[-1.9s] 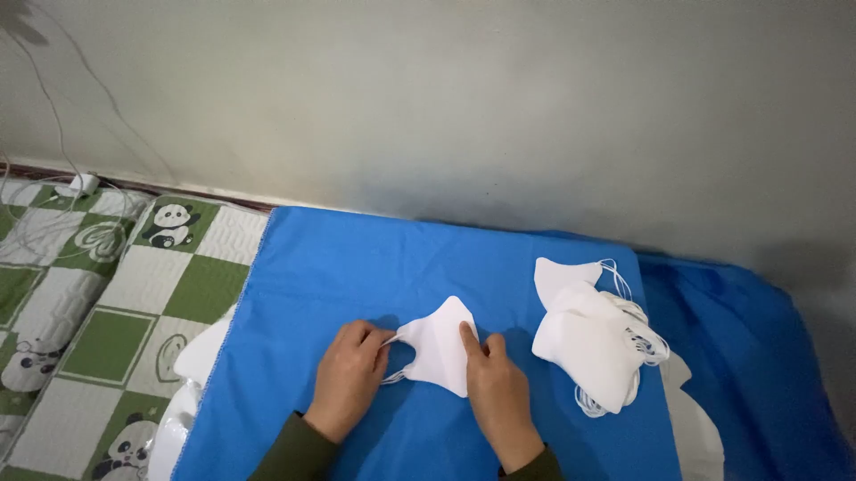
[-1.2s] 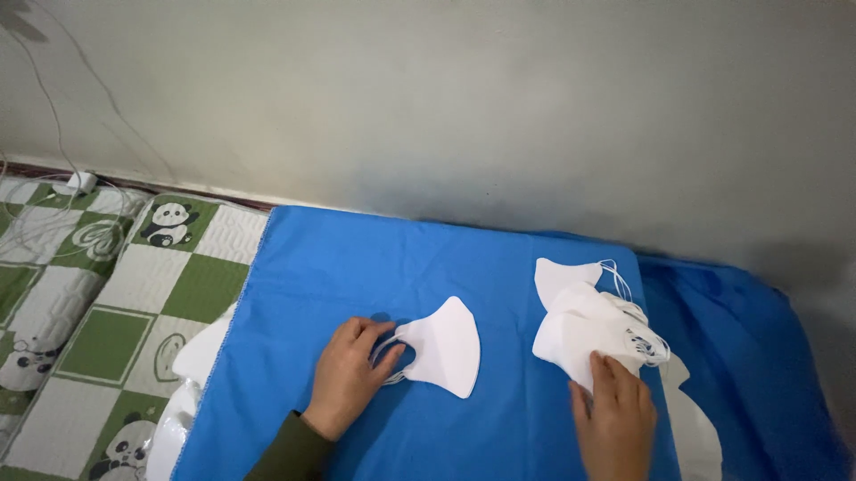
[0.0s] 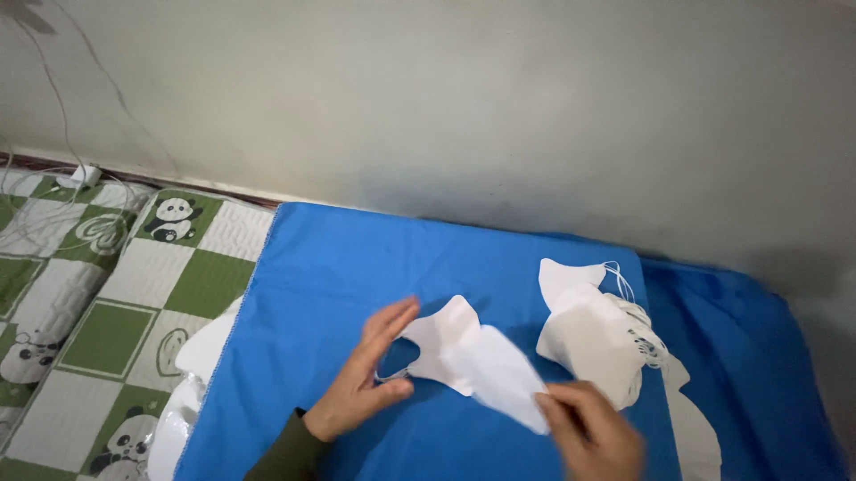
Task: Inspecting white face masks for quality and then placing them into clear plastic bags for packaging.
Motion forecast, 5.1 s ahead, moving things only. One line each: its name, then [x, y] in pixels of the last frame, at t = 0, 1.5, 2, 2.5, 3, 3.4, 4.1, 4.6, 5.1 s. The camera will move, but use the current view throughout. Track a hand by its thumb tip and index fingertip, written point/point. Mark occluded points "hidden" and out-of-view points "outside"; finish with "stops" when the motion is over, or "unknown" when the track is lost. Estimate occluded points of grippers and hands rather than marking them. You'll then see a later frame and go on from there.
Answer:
white face mask: [500, 375] [444, 340] [451, 338] [451, 338] [451, 338] [451, 338] [451, 338] hidden hidden
white face mask: [598, 350] [598, 350] [598, 350] [598, 350] [596, 349] [596, 349] [454, 384] [452, 337] [444, 343]
left hand: [416, 389]/[422, 310] [390, 350]/[392, 328] [391, 348]/[392, 326] [402, 343]/[391, 323] [400, 344]/[391, 323] [403, 344]/[392, 324] [425, 402]/[437, 346] [394, 342]/[400, 324] [390, 347]/[395, 325]
right hand: [538, 412]/[543, 404] [474, 355]/[478, 326] [491, 375]/[497, 334] [576, 397]/[587, 361] [581, 395]/[593, 363] [593, 389]/[601, 360] [500, 398]/[501, 383] [486, 353]/[497, 319] [474, 357]/[479, 326]

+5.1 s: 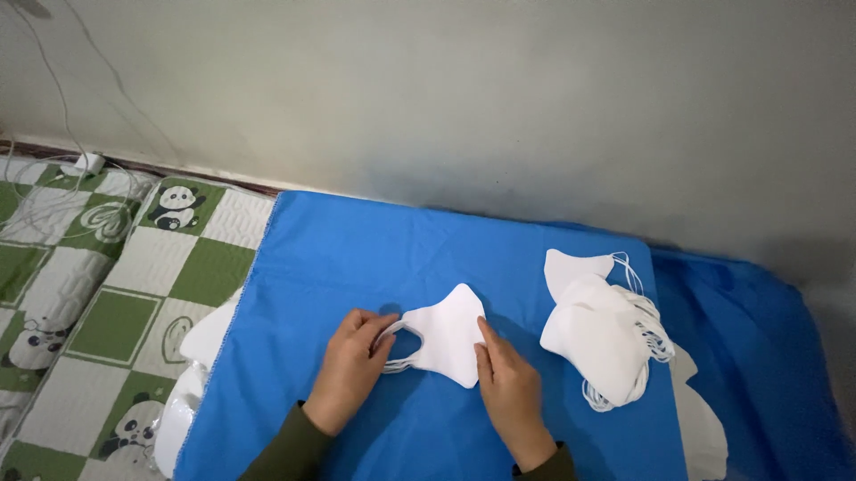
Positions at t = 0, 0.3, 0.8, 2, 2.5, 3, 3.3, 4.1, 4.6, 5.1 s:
white face mask: [602, 346] [602, 346] [602, 346] [606, 338] [599, 339] [458, 333] stops
left hand: [392, 339]/[397, 318] [387, 342]/[393, 319] [395, 341]/[392, 315] [401, 340]/[393, 314] [427, 378]/[412, 290] [397, 338]/[403, 313] [394, 337]/[397, 314] [391, 341]/[396, 321] [403, 337]/[391, 313] [404, 339]/[395, 314]
right hand: [478, 349]/[483, 318] [476, 350]/[479, 320] [499, 359]/[508, 326] [590, 379]/[602, 349] [611, 416]/[615, 391] [492, 347]/[506, 309] [478, 347]/[487, 314] [483, 355]/[478, 316] [577, 390]/[607, 351] [596, 389]/[604, 362]

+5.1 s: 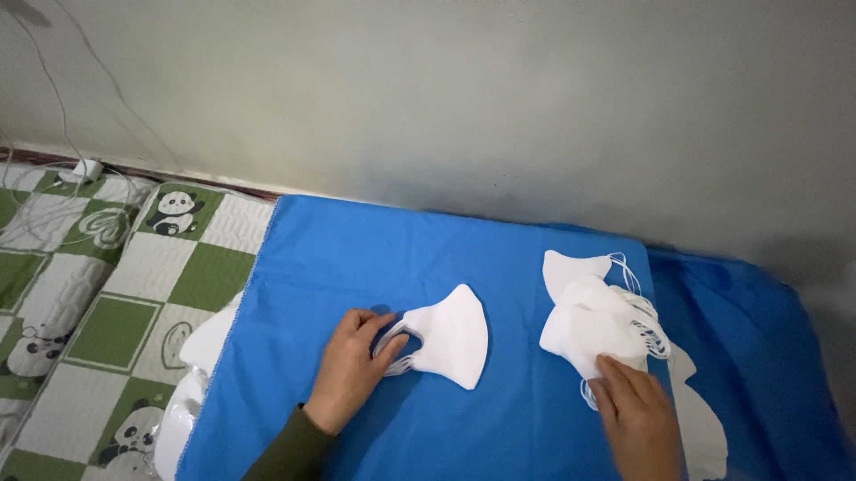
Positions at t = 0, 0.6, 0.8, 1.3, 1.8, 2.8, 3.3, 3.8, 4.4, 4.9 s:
white face mask: [601, 341] [621, 335] [528, 359] [455, 333] [449, 334] [455, 328] [455, 328] [455, 328] [455, 328] hidden
white face mask: hidden hidden [600, 341] [600, 341] [600, 341] [600, 341] [600, 341] [610, 333] [470, 373] [455, 332]
left hand: [402, 341]/[393, 316] [411, 340]/[399, 301] [423, 386]/[415, 292] [403, 347]/[410, 313] [395, 337]/[403, 316] [397, 345]/[394, 317] [399, 341]/[392, 314] [400, 343]/[392, 312] [430, 387]/[443, 342] [399, 337]/[404, 316]
right hand: [593, 390]/[600, 363] [647, 377]/[653, 363] [559, 399]/[560, 377] [485, 351]/[498, 315] [474, 351]/[486, 321] [526, 364]/[542, 329] [577, 381]/[598, 347] [615, 378]/[619, 355] [515, 388]/[513, 376] [486, 344]/[491, 315]

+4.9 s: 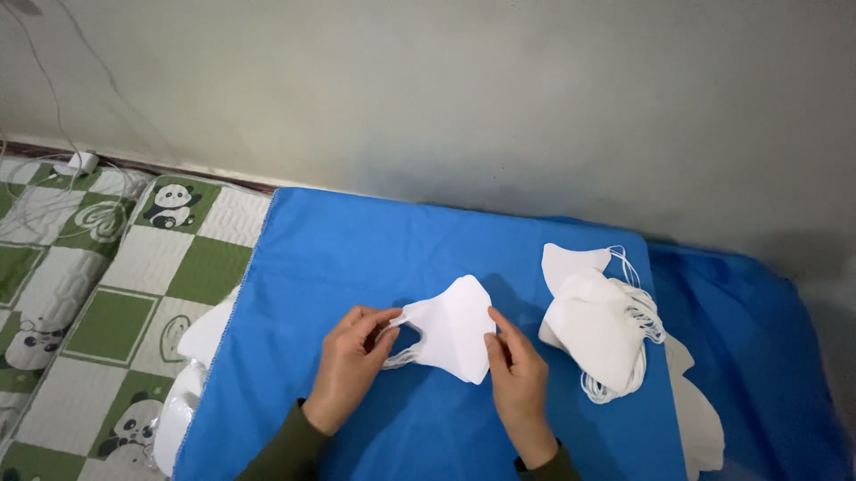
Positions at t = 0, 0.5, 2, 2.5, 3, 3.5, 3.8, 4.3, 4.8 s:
white face mask: [598, 338] [598, 338] [598, 338] [605, 332] [609, 328] [497, 372] [457, 326] [449, 331] [447, 330]
left hand: [397, 333]/[401, 313] [392, 338]/[396, 313] [399, 341]/[391, 310] [398, 341]/[392, 309] [401, 342]/[391, 307] [391, 387]/[421, 307] [398, 341]/[401, 304] [391, 344]/[396, 317] [385, 341]/[393, 320]
right hand: [484, 341]/[489, 311] [477, 340]/[480, 311] [577, 377]/[600, 342] [602, 376]/[609, 339] [615, 374]/[613, 344] [540, 413]/[537, 379] [492, 348]/[503, 305] [479, 346]/[476, 315] [477, 348]/[476, 316]

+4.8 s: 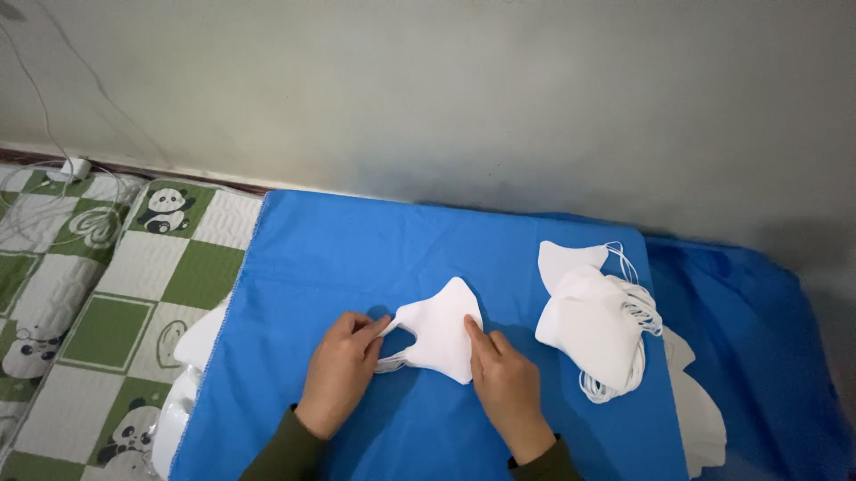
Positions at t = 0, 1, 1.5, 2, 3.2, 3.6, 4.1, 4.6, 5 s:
white face mask: [597, 338] [597, 338] [597, 329] [615, 328] [443, 331] stops
left hand: [379, 342]/[387, 321] [392, 340]/[381, 313] [392, 342]/[381, 311] [393, 341]/[380, 305] [387, 341]/[391, 315] [385, 345]/[388, 318] stops
right hand: [473, 347]/[471, 315] [563, 378]/[596, 336] [591, 378]/[600, 348] [655, 364]/[659, 353] [475, 349]/[481, 316] [474, 347]/[477, 316] [470, 349]/[474, 318] [559, 370]/[589, 331] [574, 371]/[592, 336]

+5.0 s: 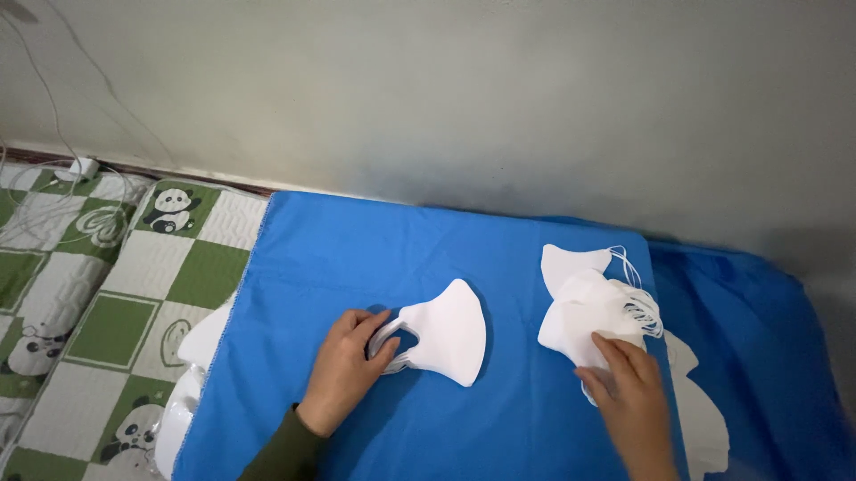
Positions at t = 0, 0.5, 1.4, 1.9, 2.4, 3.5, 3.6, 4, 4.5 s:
white face mask: [597, 331] [613, 332] [448, 331] [446, 332] [445, 333] [450, 333] [450, 333] [450, 333] hidden
white face mask: hidden hidden [597, 341] [597, 341] [597, 341] [597, 341] [598, 336] [614, 333] [458, 359]
left hand: [395, 343]/[387, 314] [397, 343]/[384, 307] [390, 340]/[396, 313] [389, 346]/[396, 318] [386, 343]/[396, 320] [398, 346]/[390, 312] [399, 347]/[389, 313] [399, 345]/[387, 308] [411, 387]/[419, 325]
right hand: [576, 375]/[595, 340] [637, 367]/[641, 351] [481, 338]/[488, 307] [478, 339]/[479, 312] [477, 345]/[476, 313] [585, 384]/[602, 347] [592, 378]/[605, 350] [627, 374]/[631, 356] [503, 378]/[504, 346]

